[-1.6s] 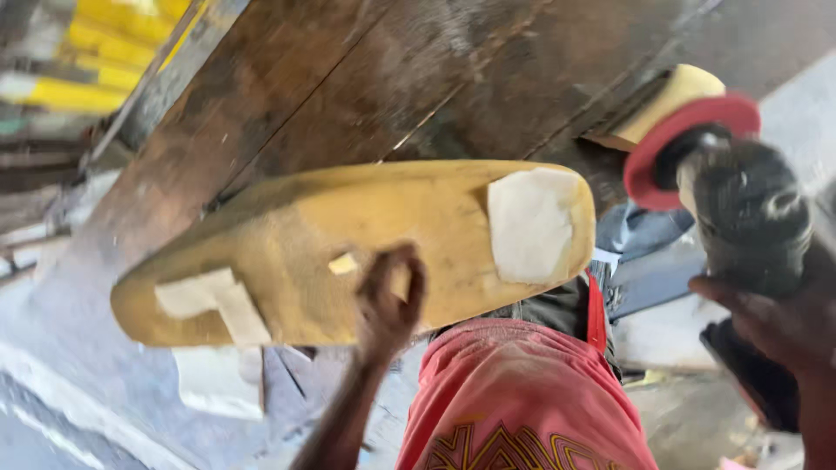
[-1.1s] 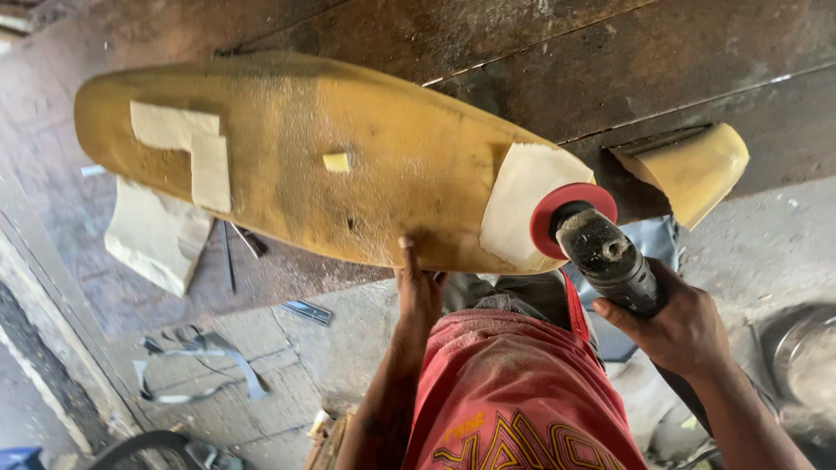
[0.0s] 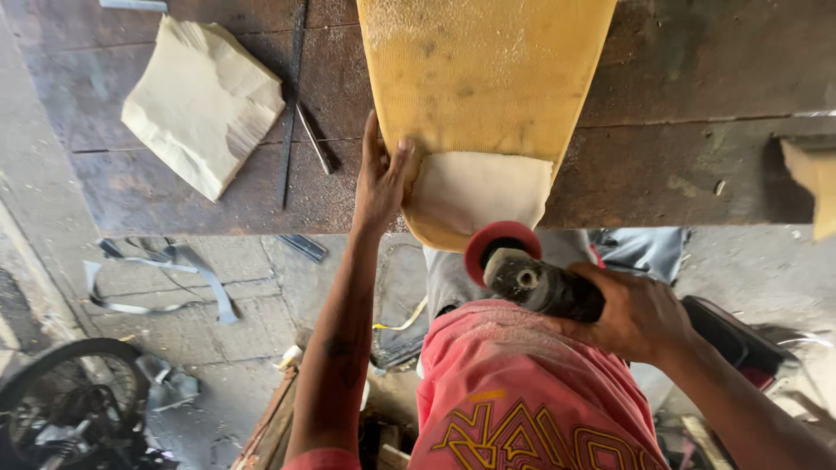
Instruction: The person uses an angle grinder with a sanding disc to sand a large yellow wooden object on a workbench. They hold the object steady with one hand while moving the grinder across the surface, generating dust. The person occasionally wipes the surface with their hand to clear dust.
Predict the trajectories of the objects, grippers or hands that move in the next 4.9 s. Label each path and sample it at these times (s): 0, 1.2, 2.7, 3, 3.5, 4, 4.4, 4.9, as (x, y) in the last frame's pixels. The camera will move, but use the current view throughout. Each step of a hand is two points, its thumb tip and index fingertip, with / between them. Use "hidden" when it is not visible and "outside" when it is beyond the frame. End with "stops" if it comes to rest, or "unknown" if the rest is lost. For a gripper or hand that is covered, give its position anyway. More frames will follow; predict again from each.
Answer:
angle grinder with red sanding disc: (555, 290) (580, 263) (587, 246) (580, 253) (590, 249) (591, 248) (585, 257) (574, 275)
large yellow seat-shaped piece with white patches: (483, 59) (493, 100) (497, 91) (495, 89) (497, 90) (494, 98) stops
left hand: (404, 142)/(374, 111) (393, 179)/(414, 181) stops
right hand: (548, 330)/(571, 267) (574, 305)/(577, 235) (582, 288)/(586, 219) (577, 292)/(579, 223) (583, 288)/(590, 223) (583, 293)/(593, 228) (577, 300)/(585, 235) (568, 313)/(575, 250)

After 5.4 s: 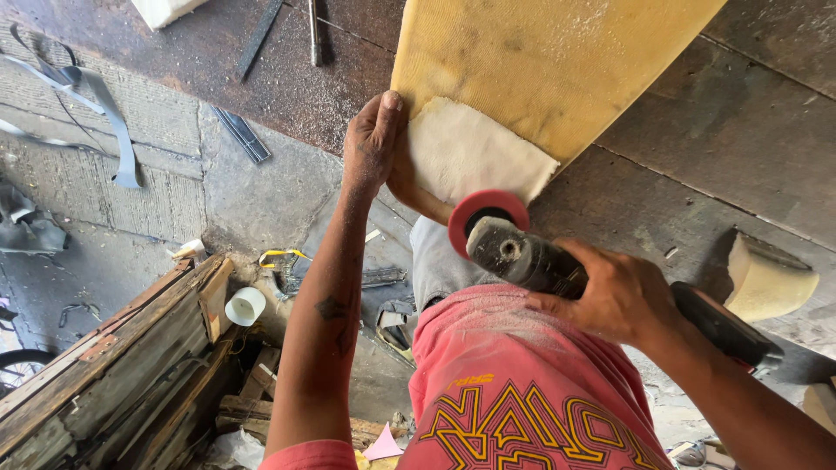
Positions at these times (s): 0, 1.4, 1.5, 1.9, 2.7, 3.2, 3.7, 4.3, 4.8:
angle grinder with red sanding disc: (549, 268) (570, 249) (570, 252) (577, 246) (793, 234) (768, 253) (775, 255) (776, 260) (780, 276)
large yellow seat-shaped piece with white patches: (529, 55) (532, 54) (533, 52) (532, 51) (547, 28) stops
left hand: (391, 92)/(409, 109) (390, 96)/(407, 116) (390, 97)/(406, 114) (390, 99)/(405, 116) (495, 227)/(480, 189) (514, 221)/(525, 197) (529, 209)/(540, 187) (538, 174)/(555, 111) (530, 148)/(565, 55)
right hand: (530, 303)/(554, 243) (555, 285)/(578, 226) (556, 286)/(579, 224) (556, 281)/(584, 219) (742, 263)/(761, 237) (717, 274)/(735, 276) (725, 272)/(738, 272) (722, 277)/(735, 273) (725, 289)/(736, 283)

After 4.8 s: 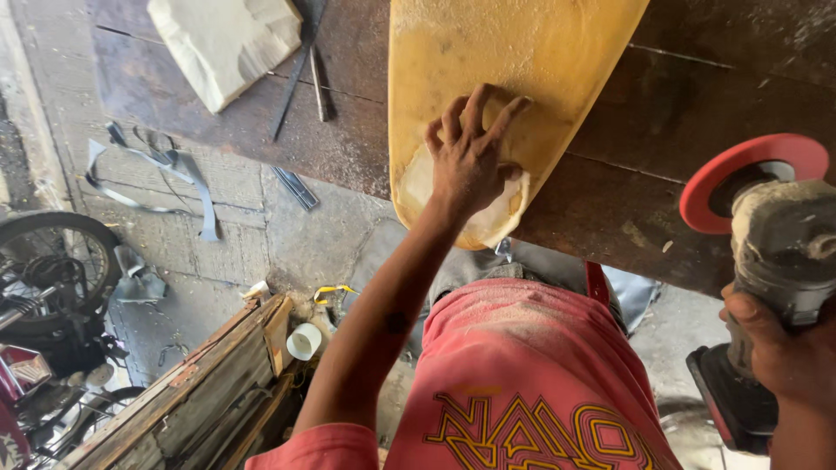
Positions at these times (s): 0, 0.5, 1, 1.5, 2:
angle grinder with red sanding disc: (786, 281) (772, 292) (785, 295) (742, 282) (537, 259)
large yellow seat-shaped piece with white patches: (496, 76) (496, 76) (496, 76) (496, 76) (514, 35)
left hand: (519, 176)/(530, 94) (510, 172)/(527, 82) (541, 186)/(516, 192) (481, 227)/(465, 197) (409, 164)/(414, 143)
right hand: (728, 297)/(746, 291) (717, 316)/(731, 315) (734, 316)/(750, 313) (698, 306)/(726, 292) (514, 286)/(543, 239)

